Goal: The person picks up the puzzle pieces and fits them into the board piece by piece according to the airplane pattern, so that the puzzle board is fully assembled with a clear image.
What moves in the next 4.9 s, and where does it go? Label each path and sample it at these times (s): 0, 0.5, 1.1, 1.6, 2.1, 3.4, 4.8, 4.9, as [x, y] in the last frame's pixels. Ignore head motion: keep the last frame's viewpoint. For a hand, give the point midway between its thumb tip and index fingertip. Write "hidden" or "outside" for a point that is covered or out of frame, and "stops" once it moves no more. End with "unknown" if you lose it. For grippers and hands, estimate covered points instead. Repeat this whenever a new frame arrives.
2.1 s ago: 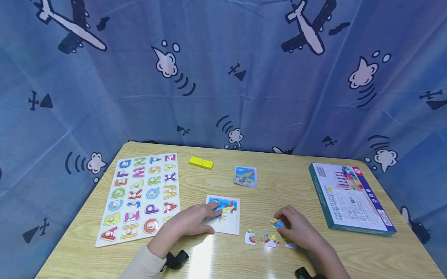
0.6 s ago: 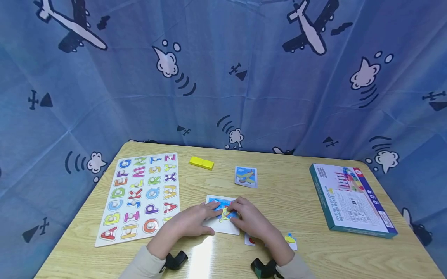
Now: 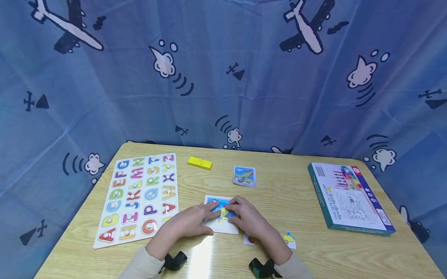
white puzzle piece with red patch: [248, 239] [248, 239] [248, 239] [248, 239] [249, 239] [247, 237] [213, 222] [213, 222]
right hand: [234, 213] [234, 212] [234, 212] [250, 223] [255, 236] [252, 236] [218, 221] [218, 221]

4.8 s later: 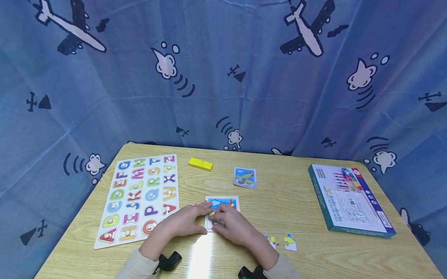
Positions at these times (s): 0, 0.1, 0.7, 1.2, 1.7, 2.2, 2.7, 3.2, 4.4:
right hand: [218, 222] [218, 222] [218, 220] [223, 215] [226, 216] stops

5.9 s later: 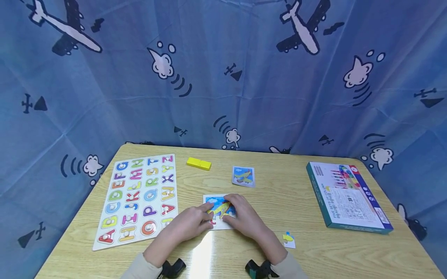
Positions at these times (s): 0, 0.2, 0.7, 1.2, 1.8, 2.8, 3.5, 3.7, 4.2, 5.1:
white puzzle piece with yellow and red pattern: hidden hidden [267, 237] [269, 239] [252, 232] [220, 221] stops
left hand: [221, 219] [222, 220] [222, 219] [222, 219] [222, 220] [222, 220] [224, 218] [229, 213] stops
right hand: [231, 207] [238, 210] [264, 226] [271, 239] [255, 230] [225, 220] [227, 219] [227, 219] [237, 218] [290, 235]

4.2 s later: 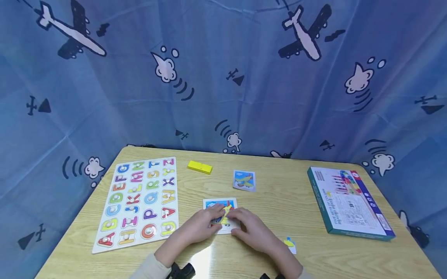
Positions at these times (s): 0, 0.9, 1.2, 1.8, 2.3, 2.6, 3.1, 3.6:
white puzzle piece with yellow patch and blue tab: [289, 244] [289, 244] [289, 244] [289, 243] [260, 232] [240, 227] [232, 225] [230, 225]
right hand: [238, 222] [291, 240] [292, 242] [291, 240] [263, 232] [245, 226] [237, 224] [236, 224]

